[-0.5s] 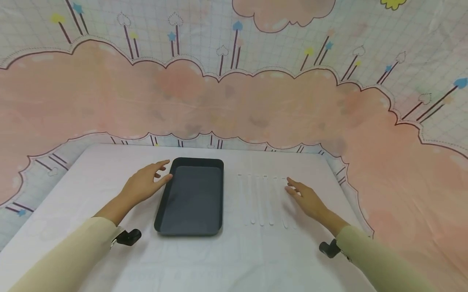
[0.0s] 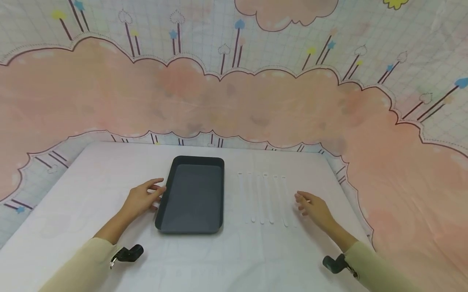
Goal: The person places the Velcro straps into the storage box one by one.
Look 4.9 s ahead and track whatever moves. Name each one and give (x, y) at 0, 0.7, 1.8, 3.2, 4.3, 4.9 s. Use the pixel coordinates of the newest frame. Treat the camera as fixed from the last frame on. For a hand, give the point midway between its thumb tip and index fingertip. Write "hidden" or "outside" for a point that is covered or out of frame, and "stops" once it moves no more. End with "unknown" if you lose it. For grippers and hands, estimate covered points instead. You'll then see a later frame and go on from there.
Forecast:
white Velcro strap: (289, 200) (289, 200) (289, 200) (289, 199) (293, 189) (292, 191)
left hand: (161, 184) (160, 198) (158, 204) stops
right hand: (292, 194) (291, 210) (287, 213) (287, 210) (292, 204) (290, 204)

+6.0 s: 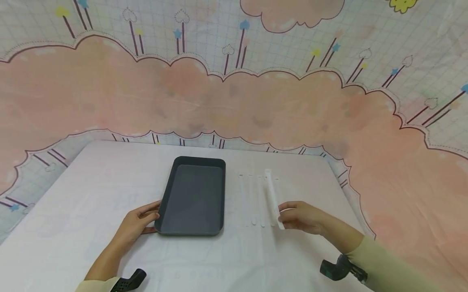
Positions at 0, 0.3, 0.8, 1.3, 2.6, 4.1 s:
white Velcro strap: (273, 199) (267, 200) (256, 200) (245, 199) (215, 199) (185, 200)
right hand: (271, 215) (264, 216) (254, 217) (243, 216) (212, 217) (180, 215)

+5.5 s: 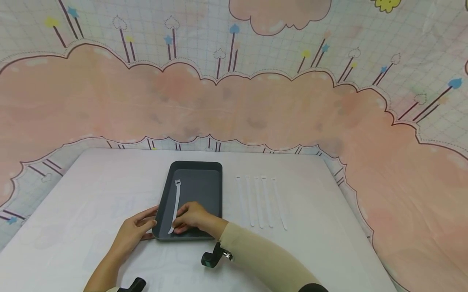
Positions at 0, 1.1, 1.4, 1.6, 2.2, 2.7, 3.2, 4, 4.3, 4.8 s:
right hand: (170, 221) (205, 203) (248, 196) (273, 196) (281, 211) (278, 214) (277, 213) stops

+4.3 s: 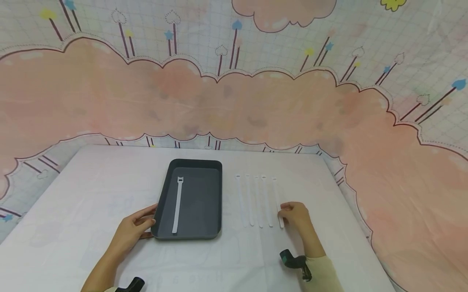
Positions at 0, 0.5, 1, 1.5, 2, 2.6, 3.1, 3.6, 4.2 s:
white Velcro strap: (278, 203) (278, 200) (279, 200) (278, 200) (266, 198) (256, 195) (247, 196) (236, 198) (218, 201)
right hand: (276, 211) (277, 209) (277, 209) (274, 207) (263, 206) (251, 204) (242, 207) (232, 210) (214, 213)

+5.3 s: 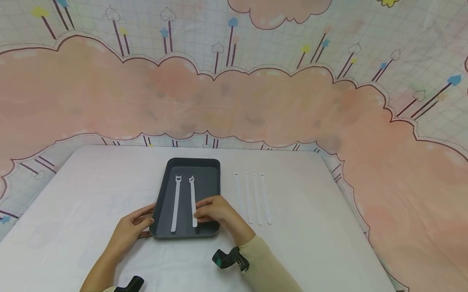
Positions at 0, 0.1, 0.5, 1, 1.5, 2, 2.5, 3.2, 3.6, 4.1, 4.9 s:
white Velcro strap: (193, 201) (192, 202) (187, 204) (184, 206) stops
right hand: (189, 211) (188, 211) (184, 216) (180, 219) (178, 220) (178, 221) (230, 196) (263, 211) (263, 210) (263, 207) (263, 205)

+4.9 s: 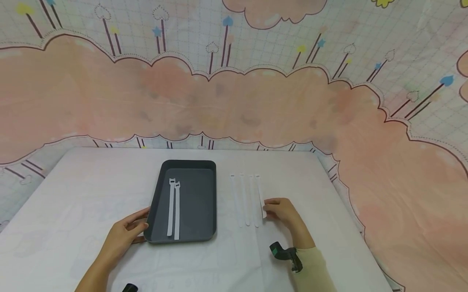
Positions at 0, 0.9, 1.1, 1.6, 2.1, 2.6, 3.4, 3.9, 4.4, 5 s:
white Velcro strap: (261, 197) (261, 199) (261, 199) (261, 200) (257, 202) (245, 201) (231, 198) (217, 199) (205, 200) (195, 202)
right hand: (259, 206) (259, 207) (259, 208) (259, 209) (254, 211) (242, 211) (227, 208) (214, 211) (201, 213) (190, 215)

